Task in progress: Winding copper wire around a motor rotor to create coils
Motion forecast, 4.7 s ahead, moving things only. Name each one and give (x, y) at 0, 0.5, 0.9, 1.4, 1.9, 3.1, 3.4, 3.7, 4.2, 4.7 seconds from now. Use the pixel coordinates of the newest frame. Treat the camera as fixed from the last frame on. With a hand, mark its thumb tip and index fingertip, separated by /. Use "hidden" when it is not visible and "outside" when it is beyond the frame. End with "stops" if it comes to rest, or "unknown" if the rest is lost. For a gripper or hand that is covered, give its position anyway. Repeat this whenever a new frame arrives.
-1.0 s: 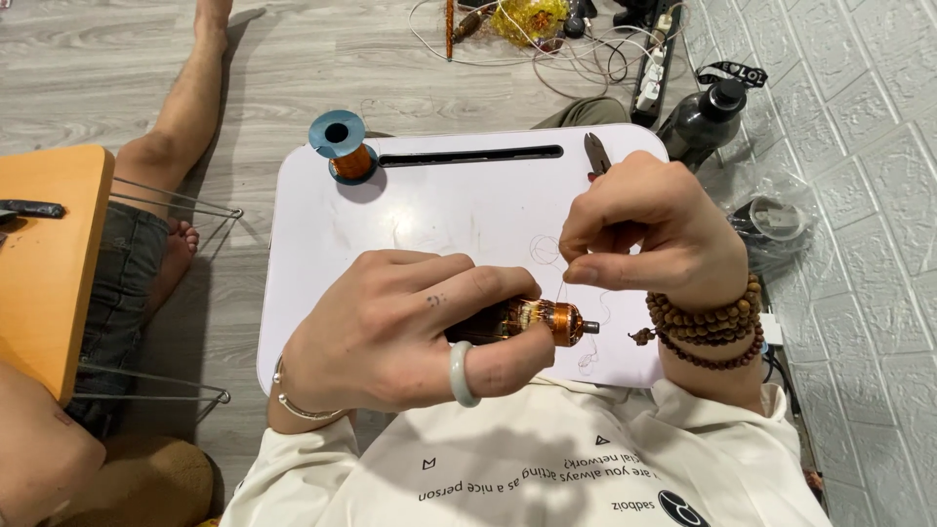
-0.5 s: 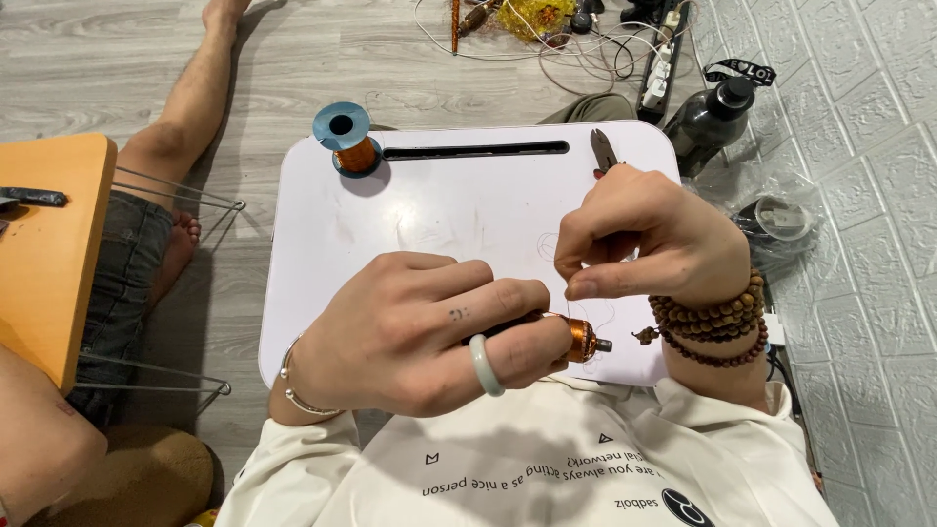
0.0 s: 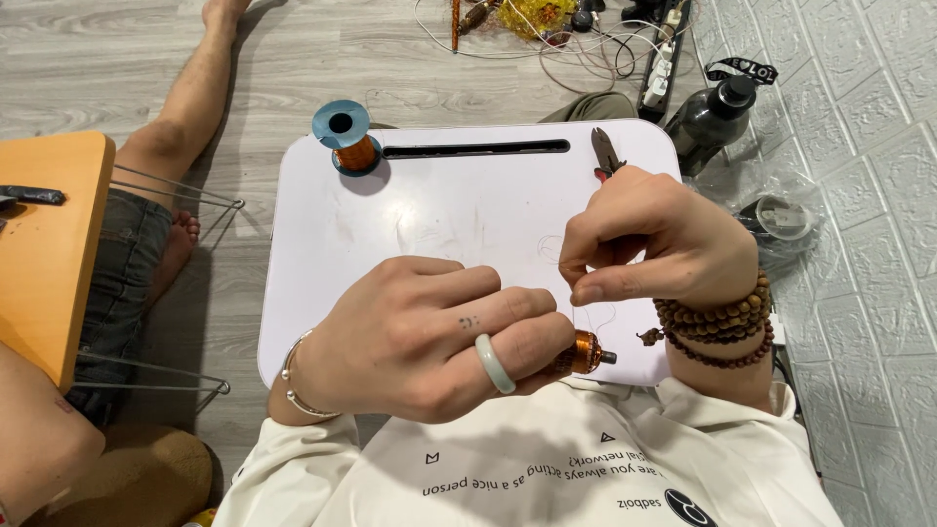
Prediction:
copper-wound motor rotor: (556, 351) (529, 294) (510, 280) (485, 252) (480, 244) (473, 247) (470, 243) (472, 242) (472, 259) (410, 279)
thin copper wire strand: (574, 312) (568, 267) (547, 268) (518, 253) (517, 254) (511, 252) (509, 247) (513, 249) (508, 261) (440, 265)
left hand: (561, 355)/(562, 319) (545, 300)/(547, 266) (526, 287)/(529, 259) (493, 263)/(493, 237) (496, 246)/(492, 233) (475, 225)/(493, 239) (472, 222)/(491, 237) (473, 222)/(492, 232) (479, 234)/(489, 241) (410, 244)/(414, 247)
right hand: (577, 297)/(600, 291) (560, 261)/(574, 262) (542, 255)/(549, 270) (513, 242)/(523, 250) (513, 239)/(517, 252) (502, 239)/(503, 249) (501, 235)/(500, 245) (503, 232)/(503, 242) (499, 242)/(498, 251) (436, 253)/(441, 261)

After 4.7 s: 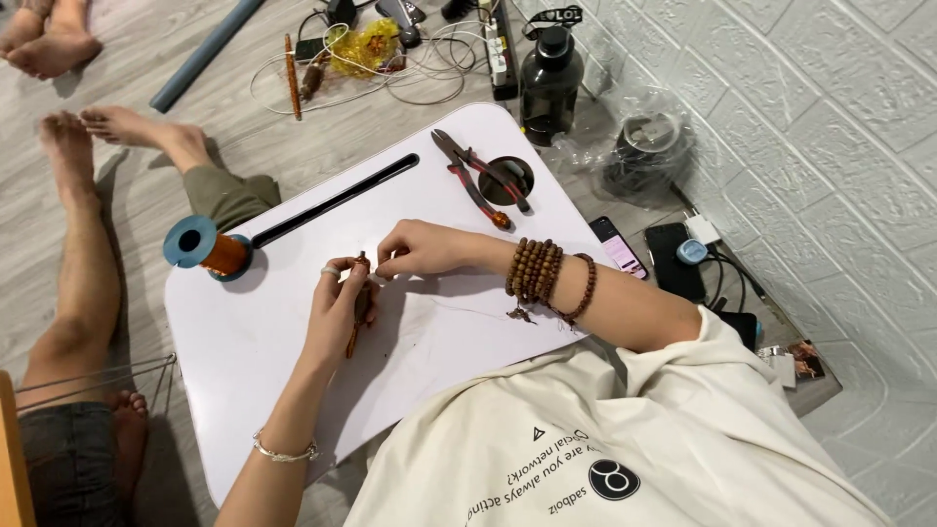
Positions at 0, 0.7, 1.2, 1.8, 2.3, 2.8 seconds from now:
copper-wound motor rotor: (360, 300) (431, 261) stops
thin copper wire strand: (389, 284) (470, 266) stops
left hand: (357, 265)/(364, 269) (430, 231)/(448, 236) (434, 235)/(448, 238) (435, 239)/(448, 244) (433, 235)/(445, 256) (429, 233)/(451, 257)
right hand: (384, 272)/(390, 280) (463, 251)/(461, 260) stops

